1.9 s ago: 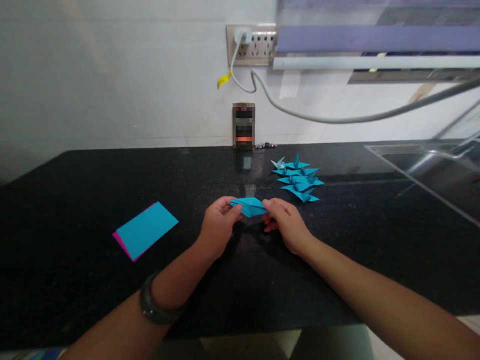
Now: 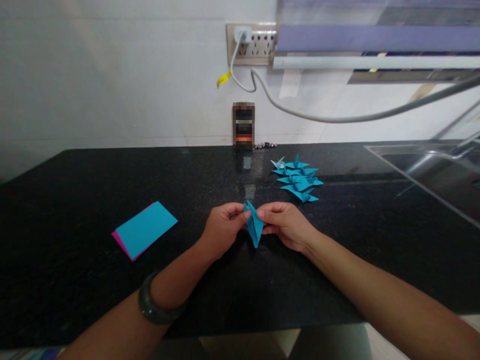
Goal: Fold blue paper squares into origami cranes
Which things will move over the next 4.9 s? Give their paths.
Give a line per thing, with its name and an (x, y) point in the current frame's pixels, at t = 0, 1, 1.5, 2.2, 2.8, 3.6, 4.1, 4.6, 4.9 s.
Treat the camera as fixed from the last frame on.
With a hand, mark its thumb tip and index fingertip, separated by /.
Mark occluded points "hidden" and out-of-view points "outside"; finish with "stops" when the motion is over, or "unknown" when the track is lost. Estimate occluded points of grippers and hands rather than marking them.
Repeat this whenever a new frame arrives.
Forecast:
partly folded blue paper crane: (254, 223) (256, 226) (255, 228) (253, 233) (258, 215) (258, 214) (258, 216) stops
left hand: (254, 213)/(254, 216) (254, 217)/(256, 218) (258, 218)/(255, 216) (249, 203)/(253, 216) (257, 214)/(258, 212) (253, 214)/(257, 211) (255, 215)/(259, 214) stops
right hand: (257, 213)/(257, 216) (256, 216)/(260, 219) (255, 218)/(260, 220) (253, 223)/(259, 226) (260, 206)/(264, 209) (255, 214)/(263, 226) (253, 215)/(257, 225) (253, 216)/(254, 224) (257, 214)/(256, 224)

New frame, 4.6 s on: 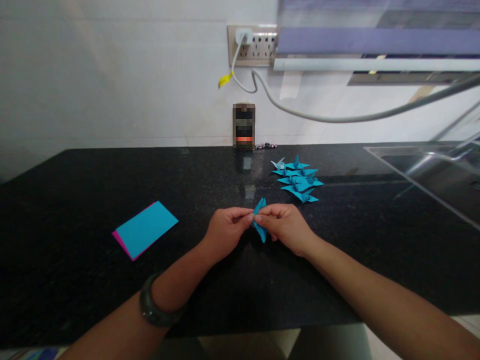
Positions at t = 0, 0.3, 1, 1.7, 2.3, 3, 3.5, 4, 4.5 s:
partly folded blue paper crane: (259, 219) (260, 219) (257, 220) (258, 223) (255, 227) (256, 229) (257, 230) (258, 226) (255, 220)
left hand: (255, 217)/(258, 214) (257, 219)/(258, 215) (256, 217)/(256, 215) (254, 219)/(258, 218) (256, 216)/(259, 217) (256, 217)/(259, 218) (257, 219)/(260, 222) (261, 223)/(260, 221) (247, 222)/(254, 198)
right hand: (254, 217)/(255, 224) (257, 215)/(257, 225) (253, 216)/(254, 225) (259, 210)/(261, 214) (258, 212)/(260, 213) (253, 214)/(255, 216) (255, 210)/(258, 219) (257, 211)/(260, 219) (257, 223)/(257, 225)

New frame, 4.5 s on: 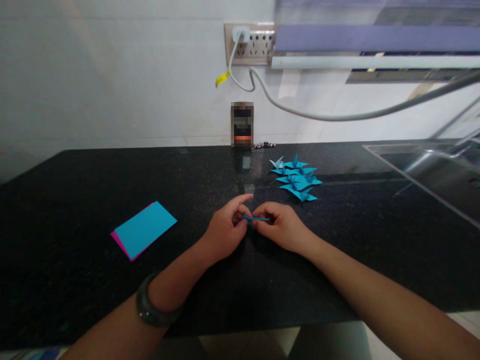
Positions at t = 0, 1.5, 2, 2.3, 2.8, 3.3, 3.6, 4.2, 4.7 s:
partly folded blue paper crane: (253, 219) (252, 229) (251, 229) (251, 228) (251, 229) (251, 226) (251, 226) (250, 218) (252, 218)
left hand: (246, 221)/(252, 197) (261, 223)/(256, 224) (261, 225)/(256, 226) (260, 225)/(256, 227) (260, 226)/(255, 228) (259, 224)/(255, 226) (259, 224)/(255, 226) (248, 220)/(249, 224) (251, 221)/(251, 226)
right hand: (256, 222)/(256, 224) (249, 218)/(255, 218) (251, 214)/(253, 216) (252, 214)/(255, 218) (253, 214)/(257, 221) (254, 213)/(257, 217) (254, 212)/(257, 217) (260, 213)/(258, 214) (258, 212)/(255, 210)

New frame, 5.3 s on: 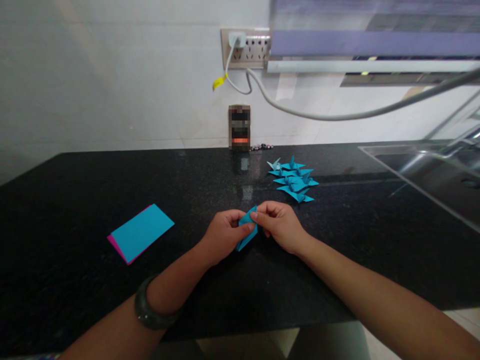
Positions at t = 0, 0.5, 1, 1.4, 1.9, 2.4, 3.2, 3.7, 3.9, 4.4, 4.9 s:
partly folded blue paper crane: (247, 227) (247, 227) (250, 229) (247, 209) (250, 207) (248, 209) (248, 218) (248, 220) (248, 220) (251, 222) (251, 226)
left hand: (257, 226)/(253, 227) (257, 225)/(253, 227) (259, 228)/(254, 229) (254, 221)/(230, 187) (253, 218)/(255, 215) (248, 212)/(248, 218) (250, 213)/(249, 216) (252, 217)/(252, 220) (252, 218)/(251, 221) (252, 221)/(251, 222) (256, 223)/(255, 225)
right hand: (250, 214)/(257, 221) (250, 212)/(255, 220) (263, 195)/(259, 217) (252, 217)/(252, 217) (255, 215)/(251, 216) (249, 214)/(254, 209) (251, 214)/(259, 210) (252, 215)/(256, 217) (251, 216)/(257, 215) (251, 213)/(252, 213) (250, 211)/(253, 218)

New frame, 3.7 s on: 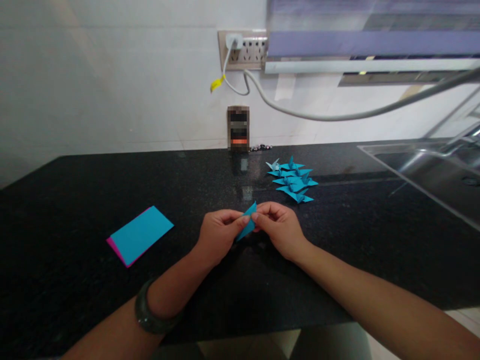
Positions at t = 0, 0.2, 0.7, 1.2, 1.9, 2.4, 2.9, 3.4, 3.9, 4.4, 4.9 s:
partly folded blue paper crane: (247, 221) (247, 221) (250, 224) (250, 228) (250, 234) (251, 228) (255, 217) (253, 228) (249, 217) stops
left hand: (251, 219)/(251, 221) (251, 220)/(251, 222) (251, 222)/(250, 224) (255, 224)/(254, 227) (262, 237)/(261, 237) (259, 230)/(256, 242) (256, 227)/(251, 240) (252, 223)/(252, 231) (248, 217)/(248, 224) (250, 215)/(248, 219) (252, 221)/(250, 218)
right hand: (251, 216)/(255, 219) (249, 217)/(256, 216) (250, 214)/(251, 215) (249, 213)/(252, 220) (247, 219)/(250, 229) (251, 212)/(256, 221) (260, 201)/(266, 213) (254, 210)/(259, 219) (246, 220)/(256, 229) (246, 218)/(256, 224) (255, 213)/(255, 212)

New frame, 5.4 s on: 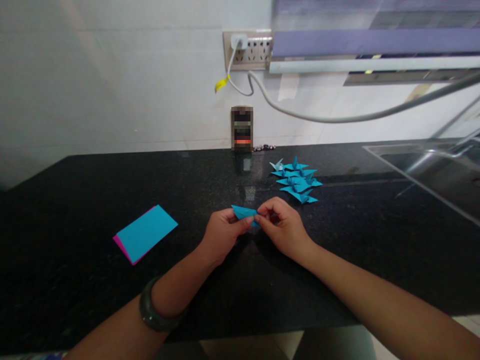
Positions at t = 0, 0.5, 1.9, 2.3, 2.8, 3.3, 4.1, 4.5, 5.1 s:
left hand: (255, 220)/(255, 219) (255, 220)/(256, 222) (252, 216)/(252, 218) (251, 213)/(252, 215) (247, 214)/(251, 216) (250, 211)/(250, 214) (240, 200)/(249, 212) (249, 213)/(242, 212) (245, 208)/(245, 208)
right hand: (259, 216)/(259, 217) (258, 217)/(258, 219) (257, 217)/(257, 218) (259, 218)/(248, 215) (261, 226)/(248, 223) (261, 209)/(260, 214) (255, 215)/(259, 221) (254, 223)/(252, 214) (254, 223)/(249, 221)

